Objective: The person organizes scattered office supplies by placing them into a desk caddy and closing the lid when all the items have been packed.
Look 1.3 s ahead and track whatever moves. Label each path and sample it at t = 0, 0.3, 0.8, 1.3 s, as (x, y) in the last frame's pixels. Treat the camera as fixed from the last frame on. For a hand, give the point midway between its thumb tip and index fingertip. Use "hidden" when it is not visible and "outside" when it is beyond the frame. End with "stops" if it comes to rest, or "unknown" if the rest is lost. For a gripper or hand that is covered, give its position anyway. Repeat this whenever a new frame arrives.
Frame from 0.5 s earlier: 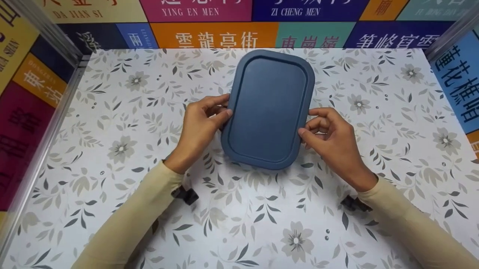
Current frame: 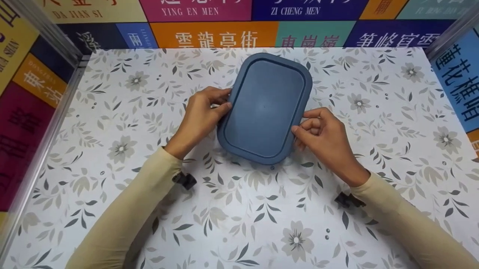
left hand: (236, 94) (237, 84) (240, 81) (241, 84)

